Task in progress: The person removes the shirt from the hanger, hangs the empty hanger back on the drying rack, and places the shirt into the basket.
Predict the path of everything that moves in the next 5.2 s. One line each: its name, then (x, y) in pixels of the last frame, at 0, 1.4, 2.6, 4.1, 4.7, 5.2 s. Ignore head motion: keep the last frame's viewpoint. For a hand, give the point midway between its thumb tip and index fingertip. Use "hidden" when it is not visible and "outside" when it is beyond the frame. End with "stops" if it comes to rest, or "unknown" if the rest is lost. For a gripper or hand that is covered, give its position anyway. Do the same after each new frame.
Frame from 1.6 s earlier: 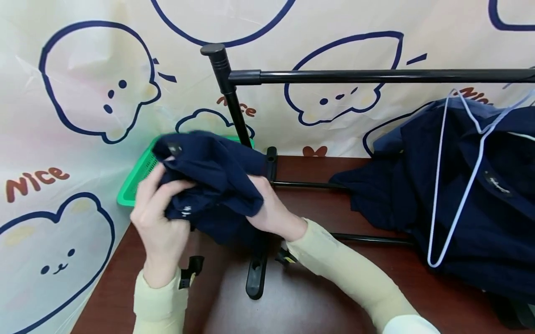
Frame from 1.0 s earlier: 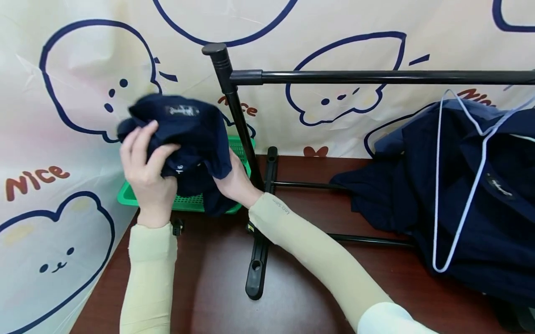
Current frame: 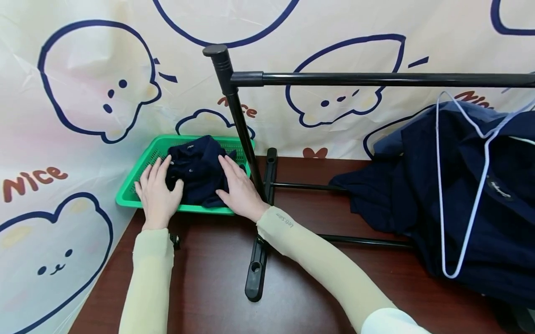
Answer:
navy polo shirt: (199, 171) (200, 176) (202, 178) (185, 181) stops
left hand: (171, 166) (196, 187) (193, 180) (264, 126) (319, 99) (324, 94)
right hand: (211, 175) (213, 205) (216, 214) (263, 209) (283, 201) (301, 194)

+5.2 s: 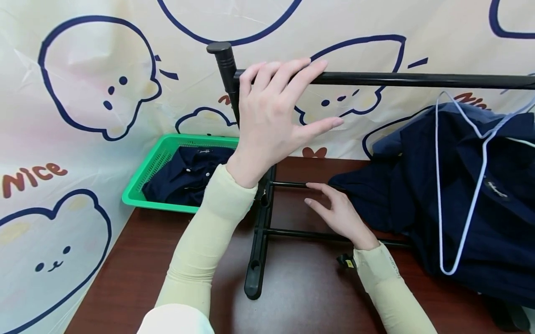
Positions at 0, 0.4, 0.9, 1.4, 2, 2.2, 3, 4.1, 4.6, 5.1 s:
left hand: (328, 91) (324, 76) stops
right hand: (301, 193) (313, 190) (331, 190) (357, 193) (394, 194) (403, 195) (472, 186) unknown

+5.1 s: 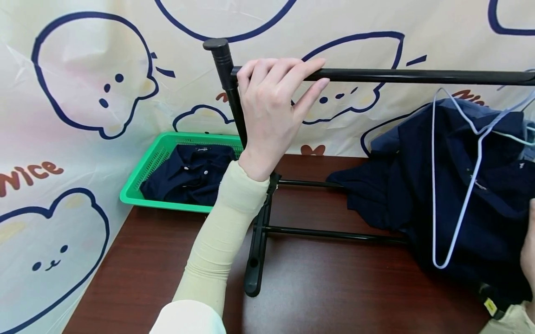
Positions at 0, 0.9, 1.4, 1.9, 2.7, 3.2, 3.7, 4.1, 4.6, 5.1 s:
navy polo shirt: hidden (456, 190) (458, 191) (459, 193) (420, 207) (399, 207) (375, 209) (336, 218) (331, 223) (329, 246)
mint green wire hanger: hidden (518, 142) (522, 144) (526, 147) (443, 171) (419, 177) (393, 182) (347, 192) (347, 197) (346, 218)

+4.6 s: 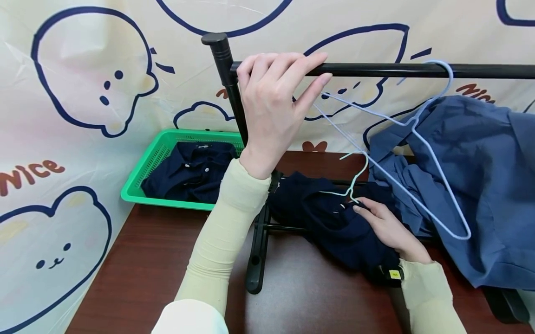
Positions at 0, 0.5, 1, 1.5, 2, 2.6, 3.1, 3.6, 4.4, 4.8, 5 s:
navy polo shirt: (333, 221) (331, 244) (313, 246) (293, 215) (271, 218) (304, 235) stops
mint green wire hanger: (349, 195) (348, 215) (337, 217) (327, 184) (313, 189) (326, 203) (321, 207) (317, 201) (317, 196) (312, 199) (309, 199)
right hand: (346, 206) (347, 227) (334, 226) (321, 192) (312, 192) (327, 207) (341, 215) (353, 222) (355, 214) (350, 215) (347, 216)

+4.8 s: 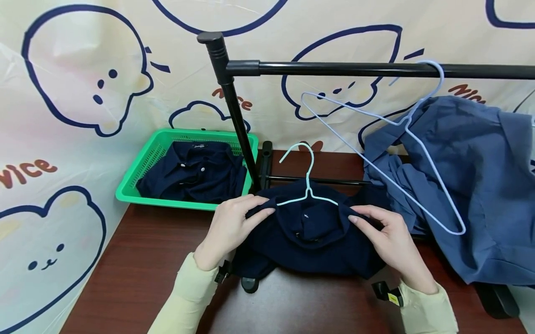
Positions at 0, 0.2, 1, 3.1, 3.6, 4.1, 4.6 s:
navy polo shirt: (304, 232) (304, 232) (300, 231) (297, 220) (286, 224) (282, 226) (281, 228)
mint green wire hanger: (308, 198) (305, 198) (294, 205) (264, 184) (270, 182) (282, 200) (284, 203)
left hand: (266, 209) (269, 209) (280, 210) (244, 190) (248, 190) (259, 197) (261, 201)
right hand: (345, 214) (342, 214) (328, 217) (355, 206) (300, 212) (270, 235) (307, 216)

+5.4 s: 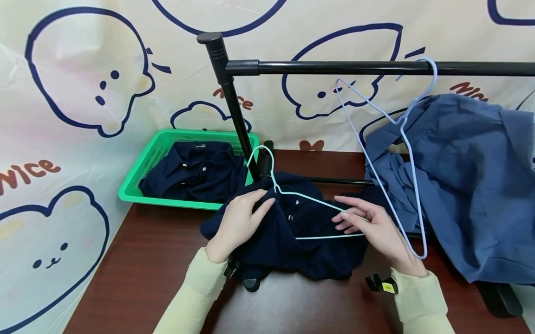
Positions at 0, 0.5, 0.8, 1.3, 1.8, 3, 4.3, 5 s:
mint green wire hanger: (288, 206) (303, 202) (323, 197) (329, 202) (346, 221) (384, 206) (394, 200) (411, 187)
left hand: (268, 200) (267, 201) (265, 199) (268, 203) (287, 215) (268, 182) (305, 78) (306, 63)
right hand: (336, 207) (351, 205) (370, 204) (367, 202) (343, 199) (396, 194) (408, 190) (426, 174)

